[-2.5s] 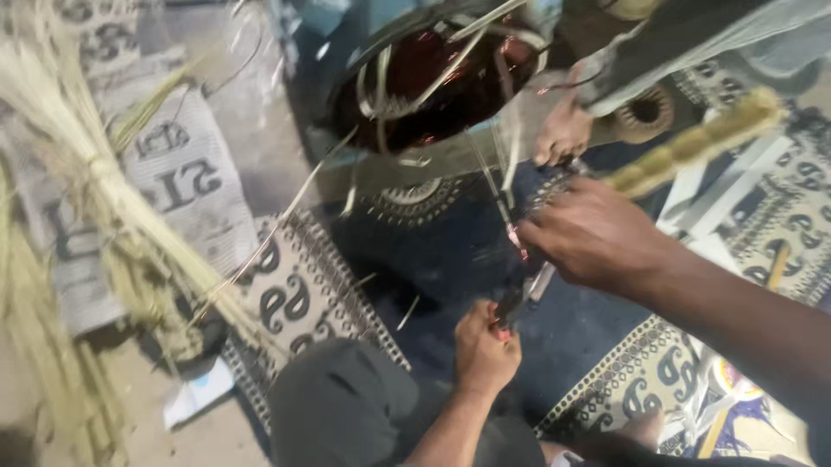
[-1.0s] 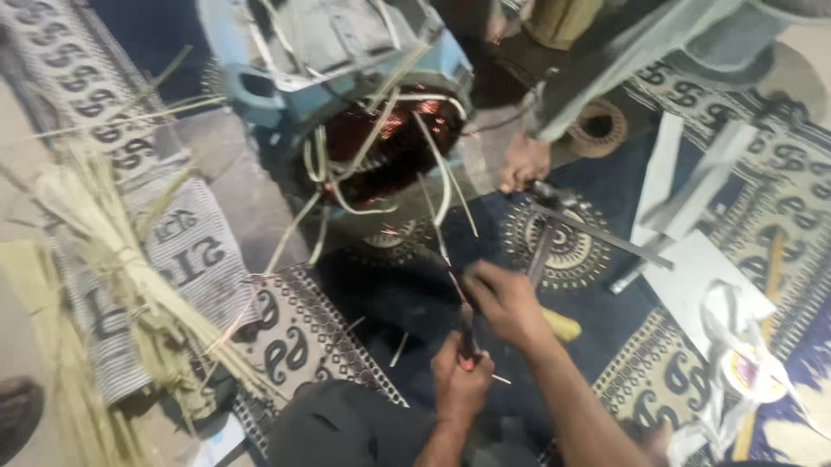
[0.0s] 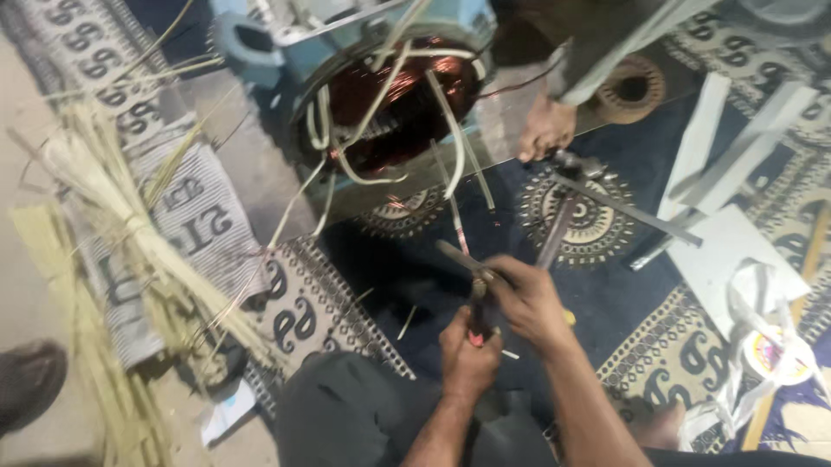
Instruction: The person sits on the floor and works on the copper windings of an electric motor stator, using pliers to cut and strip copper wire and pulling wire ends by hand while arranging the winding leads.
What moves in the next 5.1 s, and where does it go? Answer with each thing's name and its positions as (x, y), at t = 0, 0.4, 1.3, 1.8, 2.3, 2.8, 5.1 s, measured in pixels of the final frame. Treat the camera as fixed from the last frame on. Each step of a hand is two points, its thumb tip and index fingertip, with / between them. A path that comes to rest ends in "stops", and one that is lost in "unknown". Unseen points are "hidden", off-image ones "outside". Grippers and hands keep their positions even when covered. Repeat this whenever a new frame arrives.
red-handled pliers: (476, 327) (479, 327) (474, 342) (471, 353) (462, 352) (454, 358) (462, 358)
knife with yellow handle: (508, 285) (511, 276) (519, 297) (511, 269) (495, 287) (486, 258) (502, 321)
sleeved copper lead wire: (458, 227) (455, 222) (434, 218) (438, 226) (431, 226) (427, 220) (432, 228)
left hand: (495, 330)/(486, 321) (496, 332)/(485, 324) (505, 351)/(498, 346) (506, 373)/(497, 359) (489, 386)/(487, 367) (477, 393)/(480, 375) (485, 402)/(489, 386)
right hand: (484, 268)/(477, 268) (485, 267)/(481, 265) (471, 280)/(471, 270) (463, 285)/(446, 267) (452, 279)/(446, 265) (437, 267)/(435, 260) (448, 290)/(450, 279)

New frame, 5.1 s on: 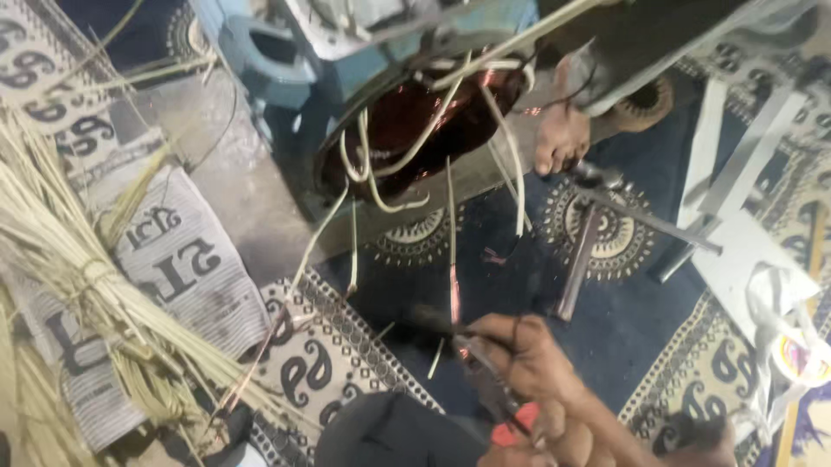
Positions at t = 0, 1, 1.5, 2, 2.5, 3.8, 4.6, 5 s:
red-handled pliers: (504, 410) (534, 390) (530, 367) (495, 347) (466, 343) (481, 349) stops
knife with yellow handle: (532, 357) (595, 259) (617, 252) (642, 285) (639, 292) (657, 216) (648, 208) (622, 218)
sleeved copper lead wire: (453, 262) (476, 249) (490, 236) (484, 225) (484, 228) (509, 239) (503, 230) (502, 229)
left hand: (539, 461)/(541, 442) (580, 415)/(561, 414) (556, 390)/(548, 390) (499, 365)/(488, 351) (462, 361)/(452, 346) (474, 360)/(467, 343) (481, 357)/(467, 343) (481, 353)/(466, 340)
right hand: (469, 326)/(470, 313) (529, 292)/(523, 279) (543, 270)/(514, 250) (560, 268)/(553, 245) (544, 290)/(539, 268) (579, 255)/(566, 267) (582, 256)/(568, 256) (549, 258)/(533, 269)

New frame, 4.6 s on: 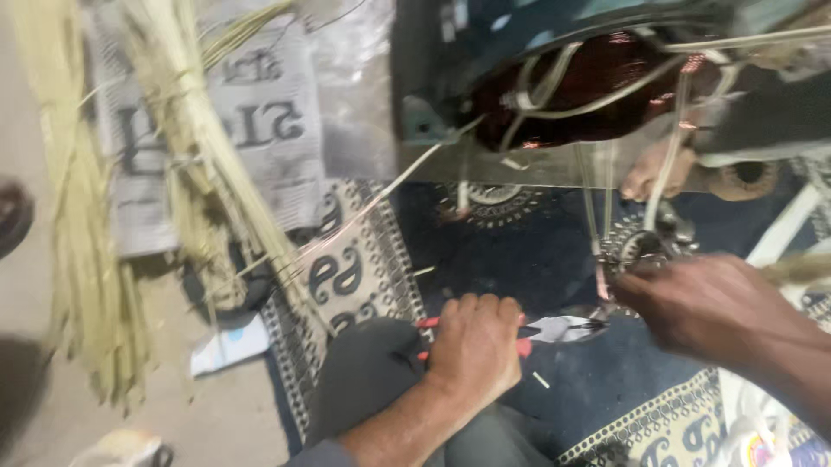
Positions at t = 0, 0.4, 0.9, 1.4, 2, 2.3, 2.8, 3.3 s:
red-handled pliers: (519, 333) (521, 331) (519, 332) (517, 332) (516, 332) (511, 332) (496, 327) (482, 317)
knife with yellow handle: (740, 278) (719, 275) (729, 263) (718, 329) (659, 303) (624, 333) (586, 278) (561, 291)
sleeved copper lead wire: (593, 236) (593, 235) (595, 236) (592, 242) (580, 241) (582, 239) (565, 204) (545, 210)
left hand: (514, 340)/(507, 322) (514, 337)/(507, 320) (506, 341)/(507, 322) (504, 348)/(509, 324) (495, 347)/(500, 324) (498, 350)/(502, 325) (483, 336)/(491, 317) (476, 333)/(476, 316)
right hand: (648, 293)/(630, 288) (623, 281)/(596, 284) (639, 294)/(623, 275) (621, 303)/(617, 282) (601, 285)/(599, 274) (597, 304)/(595, 295) (570, 268)/(567, 264) (555, 277)/(551, 276)

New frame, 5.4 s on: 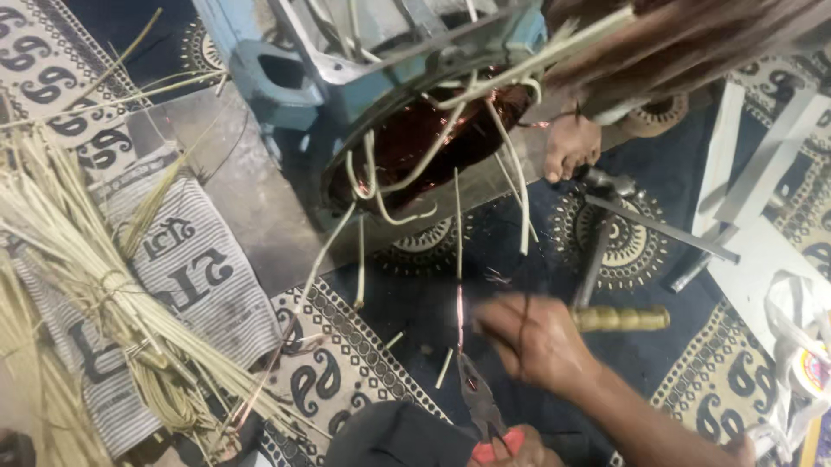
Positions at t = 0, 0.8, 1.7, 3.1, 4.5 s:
red-handled pliers: (491, 428) (503, 424) hidden (468, 405) (441, 421)
knife with yellow handle: (561, 319) (586, 281) (579, 321) (495, 378) (513, 368)
sleeved copper lead wire: (460, 266) (467, 264) hidden (453, 249) (439, 255)
left hand: (511, 447)/(518, 447) (531, 444)/(536, 425) unknown
right hand: (485, 325)/(474, 305) (513, 338)/(484, 308) (537, 308)/(536, 298) (459, 354)/(441, 343) (458, 334)/(458, 323)

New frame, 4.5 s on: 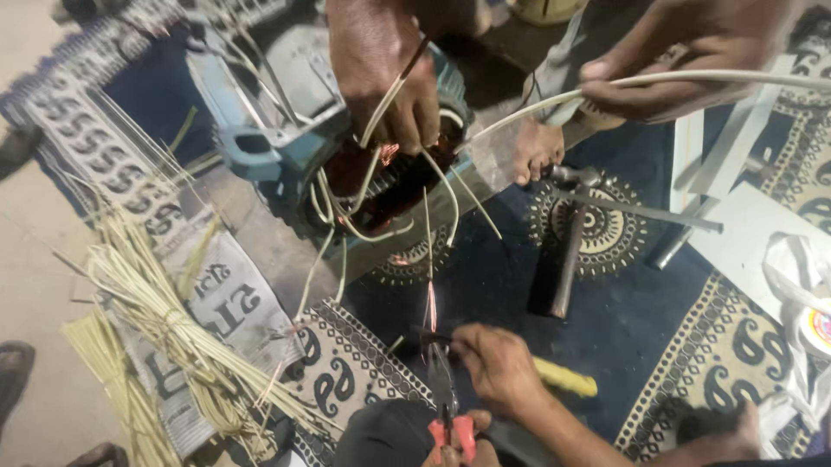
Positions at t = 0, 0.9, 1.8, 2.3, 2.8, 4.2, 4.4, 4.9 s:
red-handled pliers: (448, 415) (455, 421) (466, 414) (458, 412) hidden (537, 395) (531, 400) (567, 410)
knife with yellow handle: (509, 359) (482, 322) (504, 352) (487, 318) (520, 366) (576, 352) stops
sleeved copper lead wire: (430, 266) (429, 269) (438, 268) (428, 269) hidden (452, 262) (452, 262) (446, 273)
right hand: (455, 333)/(454, 324) (447, 318)/(443, 312) (453, 312)/(454, 312) (448, 310)/(446, 305) (461, 319)/(459, 315) (517, 397)/(528, 372) (530, 409)/(527, 386) (550, 383)/(553, 368)

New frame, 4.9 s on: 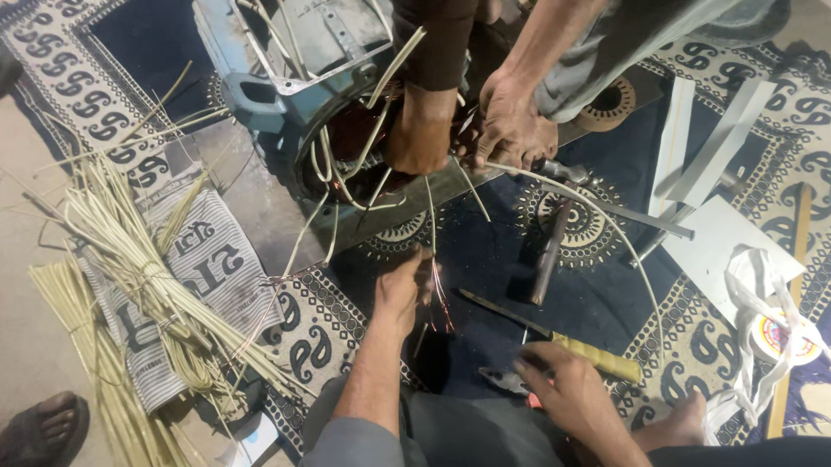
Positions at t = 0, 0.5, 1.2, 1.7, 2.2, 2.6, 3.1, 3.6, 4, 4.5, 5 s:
sleeved copper lead wire: (434, 254) (448, 252) (446, 254) (425, 247) (436, 244) (445, 243) (449, 221) (454, 221) (461, 224) (462, 218) (459, 208)
left hand: (423, 253)/(436, 256) (450, 260)/(450, 272) (457, 270)/(462, 272) (434, 286)/(441, 289) (441, 278)/(455, 284) (433, 249)/(432, 225) (466, 232)/(468, 220) (455, 226)/(459, 221) (463, 227)/(464, 232) (464, 224)/(470, 230) (458, 219)/(469, 214)
right hand: (522, 367)/(526, 354) (473, 272)/(455, 288) (479, 358)/(480, 385) (488, 354)/(486, 354) (488, 342)/(481, 351) (482, 308)/(484, 276) (470, 248)/(466, 231) (512, 159)/(510, 180) (513, 178)/(509, 191) (542, 343)/(548, 311) (543, 348)/(543, 335)

